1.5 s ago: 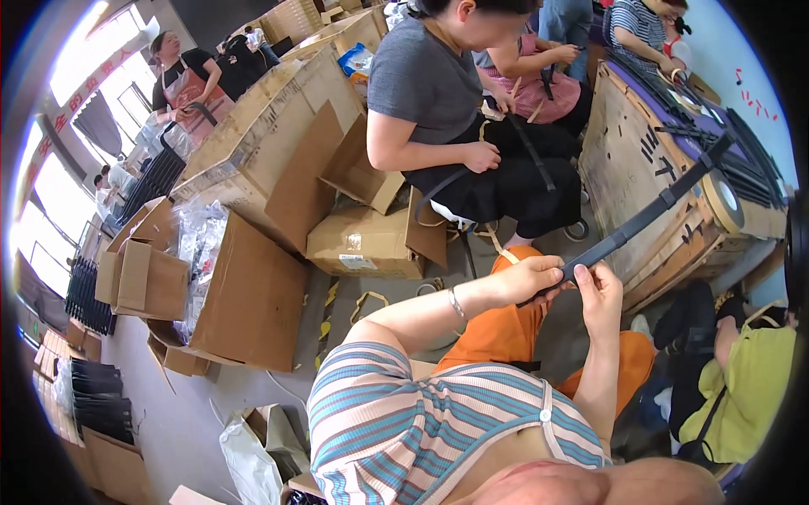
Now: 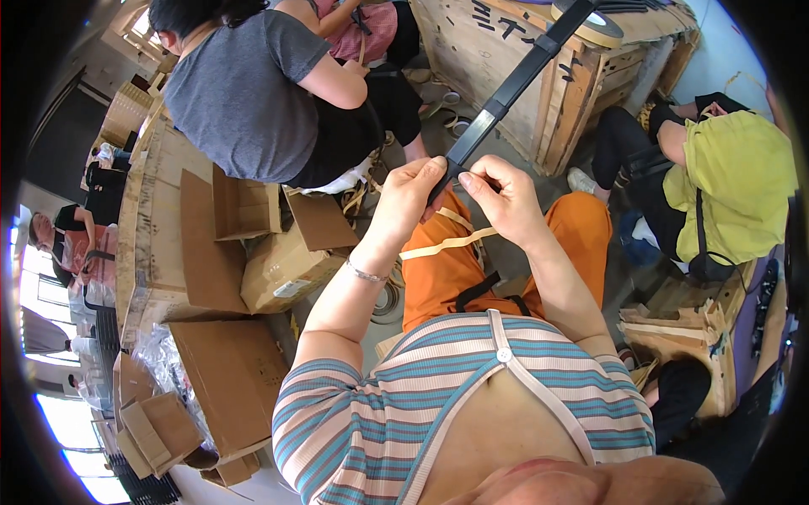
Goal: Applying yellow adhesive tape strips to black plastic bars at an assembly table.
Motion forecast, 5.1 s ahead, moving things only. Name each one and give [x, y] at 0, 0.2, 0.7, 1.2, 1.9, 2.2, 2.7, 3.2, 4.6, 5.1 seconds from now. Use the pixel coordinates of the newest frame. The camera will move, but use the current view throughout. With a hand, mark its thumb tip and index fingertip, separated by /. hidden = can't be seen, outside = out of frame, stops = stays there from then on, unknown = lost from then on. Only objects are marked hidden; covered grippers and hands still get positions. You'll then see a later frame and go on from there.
black plastic bar: [504, 97] [509, 100] [512, 111] [481, 102] [446, 107] [420, 101] [417, 102] [423, 109] [474, 119] [472, 106]
black tape strip with yellow backing: [465, 240] [469, 238] [482, 229] [477, 184] [469, 206] [462, 208] [463, 196] [449, 189] [503, 212] [505, 230]
left hand: [439, 157]/[446, 187] [441, 159]/[449, 191] [449, 179]/[461, 220] [445, 182]/[447, 194] [404, 168]/[428, 177] [390, 175]/[430, 190] [395, 167]/[425, 193] [410, 172]/[432, 184] [448, 160]/[454, 200] [462, 200]/[448, 214]
right hand: [465, 177]/[474, 186] [466, 178]/[475, 187] [466, 194]/[460, 179] [457, 188]/[466, 181] [471, 215]/[478, 208] [472, 219]/[480, 213] [471, 204]/[481, 206] [431, 193]/[445, 181] [497, 144]/[495, 151] [496, 174]/[501, 186]

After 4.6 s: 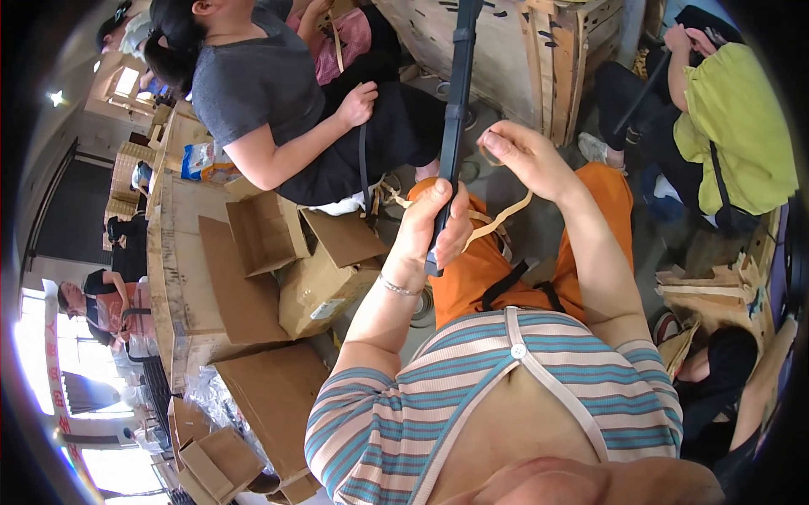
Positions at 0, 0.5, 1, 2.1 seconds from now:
black plastic bar: [454, 124] [453, 105] [445, 48] outside
black tape strip with yellow backing: [508, 211] [517, 225] [516, 230] [536, 207]
left hand: [436, 174]/[452, 212] [464, 206]/[454, 222] [454, 116]/[443, 128] outside
right hand: [486, 141]/[487, 148] [496, 169]/[505, 179] [500, 184]/[511, 193] [509, 169]/[517, 172]

